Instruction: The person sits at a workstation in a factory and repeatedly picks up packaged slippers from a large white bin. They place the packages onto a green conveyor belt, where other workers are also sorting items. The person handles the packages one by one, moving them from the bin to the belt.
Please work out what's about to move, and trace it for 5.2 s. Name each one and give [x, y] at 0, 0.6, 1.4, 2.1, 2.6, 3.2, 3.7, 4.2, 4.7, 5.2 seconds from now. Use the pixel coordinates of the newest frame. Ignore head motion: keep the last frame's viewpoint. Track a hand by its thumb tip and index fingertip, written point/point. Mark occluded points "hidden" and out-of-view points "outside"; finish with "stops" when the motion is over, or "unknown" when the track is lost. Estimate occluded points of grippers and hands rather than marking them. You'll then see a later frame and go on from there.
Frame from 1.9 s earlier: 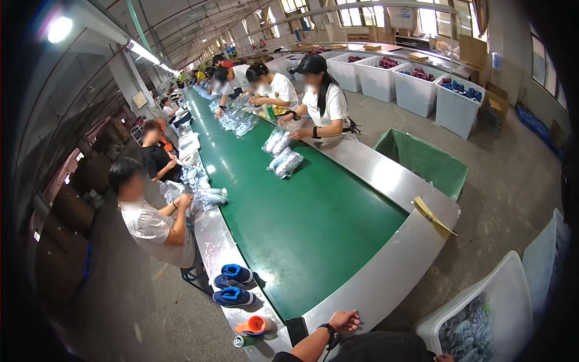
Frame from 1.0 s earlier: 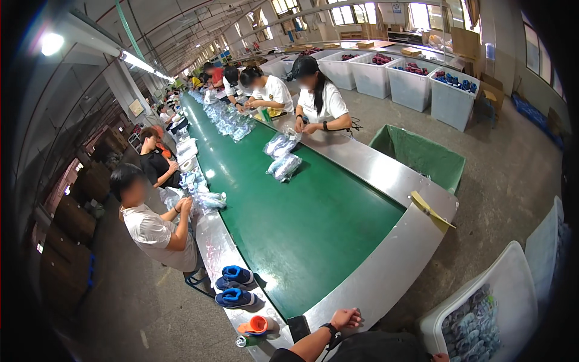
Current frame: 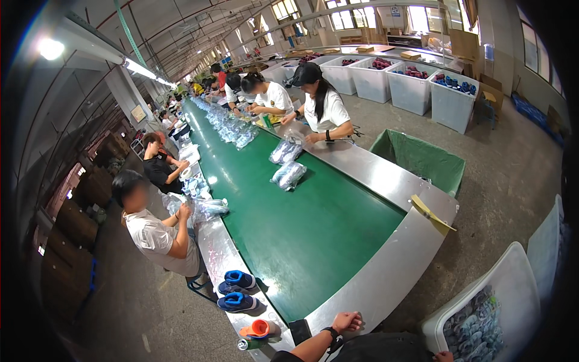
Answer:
right hand: [437, 354]/[434, 355] [435, 355]/[432, 357] [433, 353]/[431, 355] [432, 354]/[430, 356] [433, 352]/[431, 354] [433, 352]/[430, 354] [432, 352]/[430, 355] [434, 351]/[433, 354] [422, 349]/[422, 350] outside

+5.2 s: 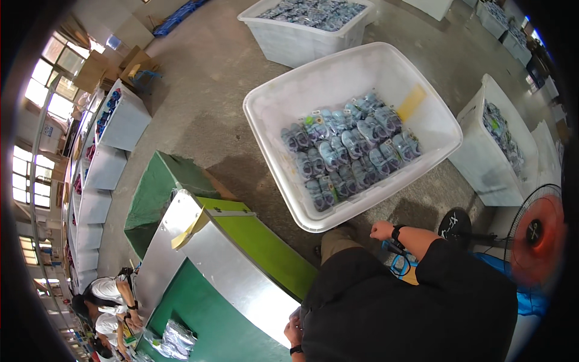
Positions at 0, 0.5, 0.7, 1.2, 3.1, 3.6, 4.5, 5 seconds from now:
bagged pair of blue slippers: hidden hidden hidden hidden [219, 343] [227, 326] [267, 260] [303, 221]
left hand: [293, 317]/[297, 319] [295, 304]/[299, 305] [301, 300]/[304, 301] [307, 301]/[310, 300] [239, 342]/[236, 349] [233, 333]/[234, 340] [253, 271]/[258, 258] [286, 243]/[283, 238]
right hand: [370, 237]/[374, 237] [368, 219]/[376, 223] [374, 212]/[381, 215] [381, 190]/[385, 193] [338, 208]/[340, 204] [345, 212]/[347, 209] [279, 252]/[278, 237] [320, 201]/[322, 191]

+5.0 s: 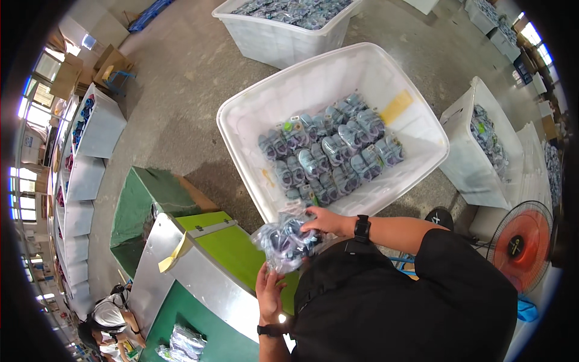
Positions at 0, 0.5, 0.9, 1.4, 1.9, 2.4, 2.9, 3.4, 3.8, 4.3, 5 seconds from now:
bagged pair of blue slippers: [286, 241] [335, 186] [351, 176] stops
bagged pair of blue slippers: [189, 338] [189, 338] [189, 338] [189, 338] [189, 338] [196, 328] [201, 329] [219, 320] [217, 323] [247, 305] [282, 256]
left hand: [272, 272]/[268, 264] [273, 300]/[268, 297] [274, 306]/[270, 304] [258, 317]/[253, 313] [220, 324]/[219, 325] [205, 324]/[197, 332] [228, 318]/[210, 324] [224, 329]/[226, 319] [216, 345]/[213, 326] [216, 323]/[228, 296] [255, 287]/[262, 274]
right hand: [302, 229]/[303, 213] [349, 186]/[353, 164] [372, 176]/[377, 167] [371, 183]/[370, 177] [365, 197]/[364, 193] [363, 235]/[364, 229] [337, 222]/[337, 215] [342, 226]/[342, 219] [333, 218]/[333, 214] [267, 271]/[261, 262] [292, 243]/[287, 222]

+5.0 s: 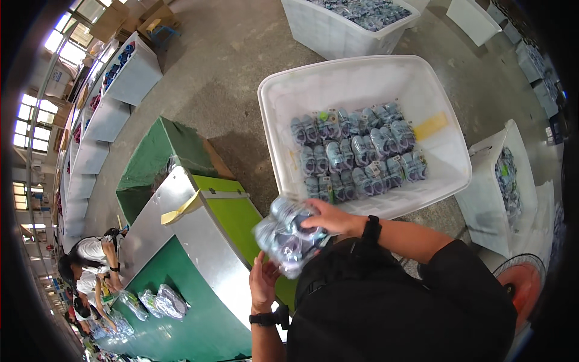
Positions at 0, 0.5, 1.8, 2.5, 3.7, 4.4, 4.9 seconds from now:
bagged pair of blue slippers: [291, 235] [346, 182] hidden hidden hidden hidden hidden
bagged pair of blue slippers: [171, 301] [171, 301] [185, 291] [196, 285] [245, 261] [315, 202] [340, 173]
left hand: [254, 260]/[265, 249] [252, 288]/[257, 283] [193, 295]/[192, 300] [205, 282]/[193, 290] [220, 283]/[228, 275] [263, 252]/[266, 244] [252, 279]/[255, 275]
right hand: [304, 225]/[303, 204] [359, 189]/[369, 169] [358, 194]/[357, 188] [344, 215]/[348, 211] [306, 214]/[304, 212] [318, 198]/[319, 181] [347, 175]/[356, 156]

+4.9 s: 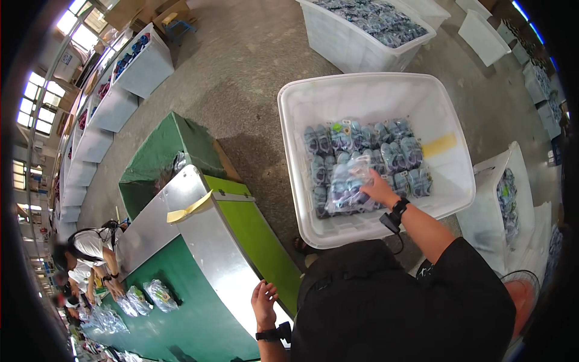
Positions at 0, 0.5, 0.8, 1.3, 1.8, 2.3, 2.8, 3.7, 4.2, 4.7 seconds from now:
bagged pair of blue slippers: [350, 185] [329, 202] [329, 202] [329, 202] [329, 202] [329, 202] [329, 202] [329, 202] [329, 202] hidden
blue-framed stool with wooden seat: hidden [405, 287] [405, 287] [405, 287] [405, 287] [405, 287] [405, 287] [394, 299] [380, 312] [339, 276]
left hand: [262, 285]/[264, 281] [266, 286]/[267, 283] [269, 285]/[268, 282] [272, 294]/[270, 291] [282, 296]/[281, 294] [247, 275]/[245, 272] [235, 264]/[212, 256] [226, 268]/[206, 258] [243, 276]/[213, 269] [254, 270]/[218, 266]
right hand: [360, 187]/[370, 169] [387, 223]/[390, 212] [405, 231]/[404, 222] [412, 232]/[410, 216] [411, 234]/[406, 219] [381, 220]/[377, 209] [386, 237]/[386, 232] [383, 300]/[391, 294] [383, 301]/[389, 303] [355, 257]/[357, 260]

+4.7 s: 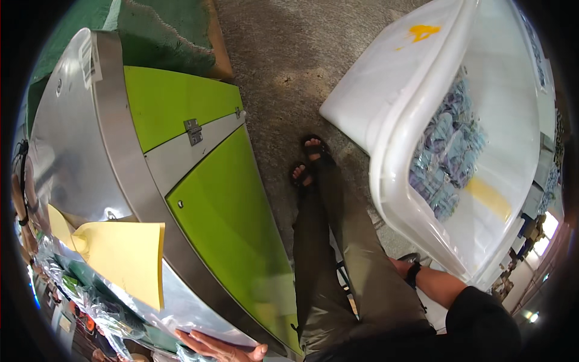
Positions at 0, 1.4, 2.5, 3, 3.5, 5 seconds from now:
blue-framed stool with wooden seat: [348, 290] hidden hidden hidden [322, 252] [378, 279]
left hand: [272, 346]/[191, 333] [254, 312]/[197, 302] [227, 313]/[187, 307] [219, 316]/[183, 312] [254, 346]/[199, 327] [277, 350]/[282, 343]
right hand: [375, 270]/[371, 268] [433, 216]/[429, 218] [426, 280]/[420, 269] [379, 273]/[381, 263] [393, 286]/[393, 279] [377, 300]/[371, 296]

